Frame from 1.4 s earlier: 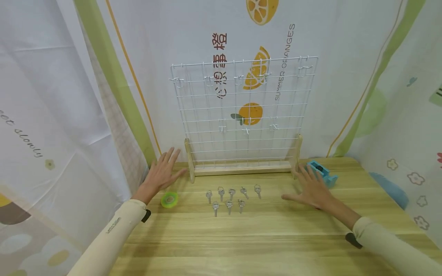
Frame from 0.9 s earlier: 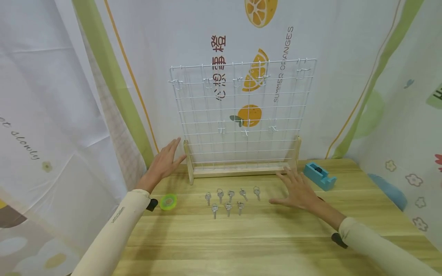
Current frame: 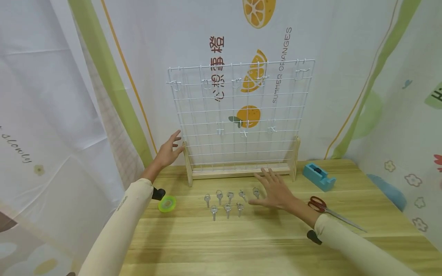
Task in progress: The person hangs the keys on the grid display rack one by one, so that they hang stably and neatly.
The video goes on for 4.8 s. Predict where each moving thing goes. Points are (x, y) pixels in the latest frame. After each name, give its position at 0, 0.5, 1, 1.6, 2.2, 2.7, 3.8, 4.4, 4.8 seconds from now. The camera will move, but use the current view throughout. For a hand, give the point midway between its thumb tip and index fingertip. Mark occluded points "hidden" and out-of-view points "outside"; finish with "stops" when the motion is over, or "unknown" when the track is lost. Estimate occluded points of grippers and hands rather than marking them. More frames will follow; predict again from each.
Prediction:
right hand: (253, 188) (241, 189) (231, 186) (221, 187) (212, 192) (209, 194) (205, 198) (203, 196) (200, 193)

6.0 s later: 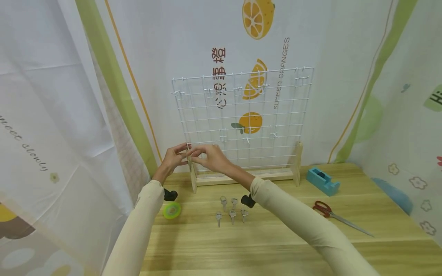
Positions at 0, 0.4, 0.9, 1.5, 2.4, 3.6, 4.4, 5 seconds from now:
silver key with ring: (190, 163) (186, 142) (180, 116) (170, 103) (174, 105) (179, 101) stops
right hand: (188, 158) (183, 133) (177, 107) (168, 91) (173, 94) (196, 121) (217, 151) (223, 172)

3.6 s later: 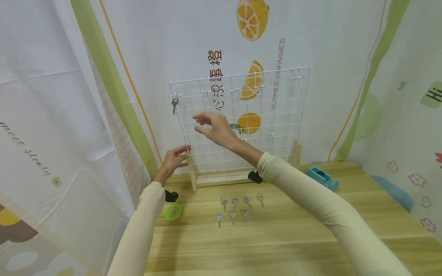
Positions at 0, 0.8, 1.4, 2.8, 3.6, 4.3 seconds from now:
right hand: (193, 123) (215, 152) (222, 173) (222, 197) (222, 199) (223, 191)

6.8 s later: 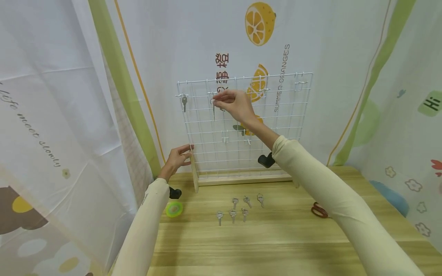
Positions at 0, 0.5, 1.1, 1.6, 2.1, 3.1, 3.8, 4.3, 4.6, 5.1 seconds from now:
silver key with ring: (214, 111) (212, 103) stops
right hand: (213, 101) (211, 92) (212, 97) (221, 106) (228, 119) (237, 160) (237, 183) (237, 192) (235, 196) (233, 201)

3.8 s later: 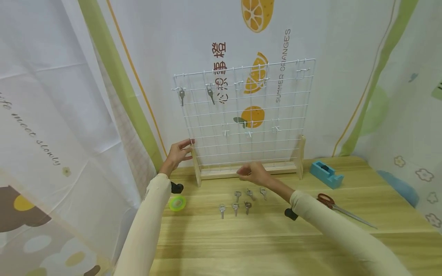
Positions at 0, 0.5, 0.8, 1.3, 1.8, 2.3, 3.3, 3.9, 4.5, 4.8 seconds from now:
silver key with ring: (238, 195) (238, 195) (238, 195) (237, 196) (237, 197) (237, 193) (237, 172) (241, 149) (242, 125) (242, 112)
right hand: (239, 177) (239, 186) (237, 190) (235, 195) (235, 195) (236, 190) (237, 168) (240, 143) (243, 118) (244, 103)

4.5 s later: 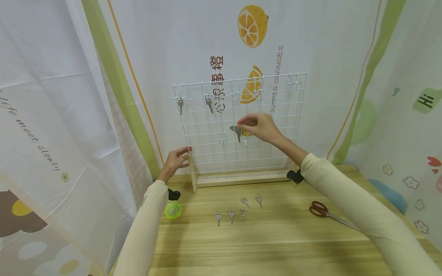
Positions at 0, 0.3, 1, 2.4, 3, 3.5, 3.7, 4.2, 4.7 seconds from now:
silver key with ring: (238, 133) (238, 120) (238, 102) stops
right hand: (239, 125) (241, 112) (239, 92) (244, 106) (246, 130) (249, 151) (250, 160) (249, 176) (248, 188)

